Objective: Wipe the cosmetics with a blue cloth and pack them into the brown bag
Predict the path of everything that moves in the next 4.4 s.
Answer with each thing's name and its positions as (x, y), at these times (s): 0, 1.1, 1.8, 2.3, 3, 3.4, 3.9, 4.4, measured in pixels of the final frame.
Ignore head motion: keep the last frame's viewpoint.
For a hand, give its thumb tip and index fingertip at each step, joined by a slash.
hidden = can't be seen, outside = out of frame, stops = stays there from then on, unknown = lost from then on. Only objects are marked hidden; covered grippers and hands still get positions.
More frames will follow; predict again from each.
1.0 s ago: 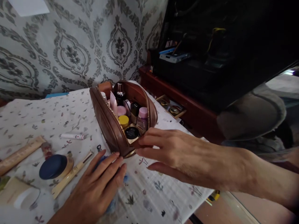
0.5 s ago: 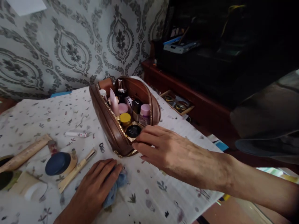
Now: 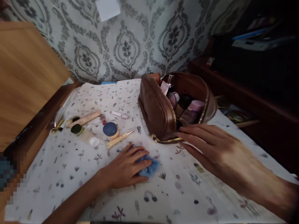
blue cloth: (148, 167) (114, 128) (106, 130) (104, 138) (114, 148) (113, 130) (112, 129) (106, 139)
round jar with navy lid: (111, 130) (115, 133) (110, 132) (112, 132) (126, 123) (119, 130) (120, 130) (131, 129)
left hand: (147, 180)/(151, 163) (112, 131)/(115, 124) (109, 121)/(107, 118) (107, 120)/(111, 118) (115, 128)/(117, 136) (120, 136)/(115, 119) (119, 134)/(117, 123) (109, 129)/(112, 135)
right hand: (185, 142)/(175, 138) (112, 141)/(115, 131) (106, 143)/(111, 126) (105, 145)/(114, 121) (118, 129)/(127, 116) (119, 135)/(121, 120) (120, 136)/(119, 123) (123, 139)/(130, 121)

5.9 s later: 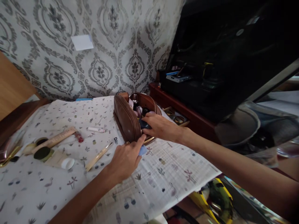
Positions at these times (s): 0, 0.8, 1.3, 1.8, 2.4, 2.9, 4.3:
blue cloth: (142, 151) (100, 158) (95, 156) (100, 156) (93, 157) (92, 159) (87, 163)
slim beige tube with silver cap: (99, 157) (99, 157) (103, 154) (107, 153) (102, 155) (98, 158) (93, 158)
left hand: (137, 154)/(144, 136) (97, 162)/(103, 150) (91, 159)/(97, 147) (99, 158)/(103, 150) (98, 156)/(94, 163) (100, 161)/(94, 165) (95, 166)/(90, 168)
right hand: (143, 129)/(144, 128) (135, 130)/(132, 129) (109, 151)/(105, 145) (108, 153)/(109, 153) (108, 144)/(109, 146) (106, 145)/(111, 148) (105, 151)/(108, 139)

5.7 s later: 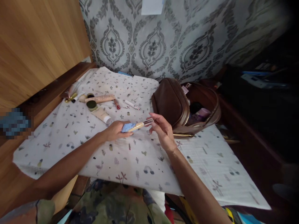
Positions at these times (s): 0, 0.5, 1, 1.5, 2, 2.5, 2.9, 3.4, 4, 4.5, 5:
blue cloth: (127, 128) (128, 129) (129, 128) (129, 127) (125, 126) (123, 123) (121, 122) (124, 124) (131, 130) stops
slim beige tube with silver cap: (137, 127) (138, 128) (139, 128) (141, 126) (139, 128) (138, 126) (133, 127) (146, 121) (208, 93) (198, 95) (197, 94)
left hand: (133, 133)/(128, 132) (133, 134)/(128, 133) (133, 134)/(129, 133) (135, 130)/(128, 132) (132, 126)/(125, 131) (132, 123)/(121, 130) (129, 116)/(120, 126) (129, 116)/(122, 129) (137, 129)/(125, 133) stops
right hand: (151, 122)/(149, 114) (156, 120)/(149, 121) (151, 121)/(147, 122) (152, 120)/(152, 124) (154, 119)/(156, 130) (154, 122)/(152, 121) (147, 132)/(148, 131) (160, 135)/(157, 138) (218, 100)/(216, 100) (204, 99)/(202, 100) (206, 98)/(208, 99)

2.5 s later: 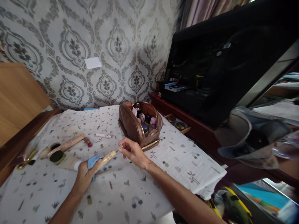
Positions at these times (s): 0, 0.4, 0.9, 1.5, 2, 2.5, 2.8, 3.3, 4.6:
blue cloth: (93, 163) (90, 163) (94, 164) (103, 166) (104, 166) (104, 167) (104, 167) (105, 167) (107, 170)
slim beige tube with silver cap: (107, 158) (103, 162) (110, 151) (146, 110) (143, 112) (142, 112) (142, 112) (152, 101) hidden
left hand: (101, 158)/(93, 171) (96, 153)/(92, 167) (95, 153)/(94, 170) (107, 162)/(98, 173) (107, 163)/(99, 173) (108, 164)/(97, 174) (108, 164)/(98, 175) (109, 165)/(99, 174) (111, 168)/(104, 177)
right hand: (116, 149)/(119, 147) (117, 160)/(118, 158) (124, 159)/(125, 162) (152, 113)/(153, 112) (147, 114)/(148, 114) (147, 113)/(150, 113) (146, 112)/(146, 113) (150, 80)/(150, 69) (141, 111)/(140, 111)

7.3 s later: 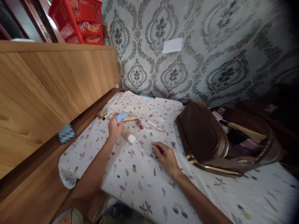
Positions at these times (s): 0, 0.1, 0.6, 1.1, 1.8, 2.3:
blue cloth: (121, 117) (112, 115) (102, 116) (104, 120) (110, 131) (126, 151)
shiny gold bottle: (103, 115) (103, 115) (105, 117) (107, 120) (116, 138) (132, 156)
left hand: (125, 121)/(124, 117) (113, 116)/(112, 112) (104, 116)/(99, 115) (106, 122)/(103, 118) (113, 132)/(111, 128) (133, 152)/(128, 148)
right hand: (153, 146)/(150, 146) (153, 146)/(150, 147) (153, 146)/(150, 147) (153, 147)/(149, 147) (153, 148)/(149, 147) (147, 155)/(145, 151)

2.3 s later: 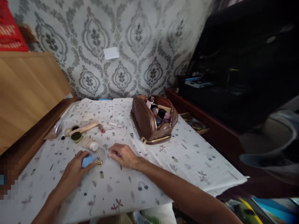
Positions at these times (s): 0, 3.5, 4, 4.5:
blue cloth: (88, 161) hidden hidden (131, 148)
shiny gold bottle: (97, 162) hidden hidden (148, 138)

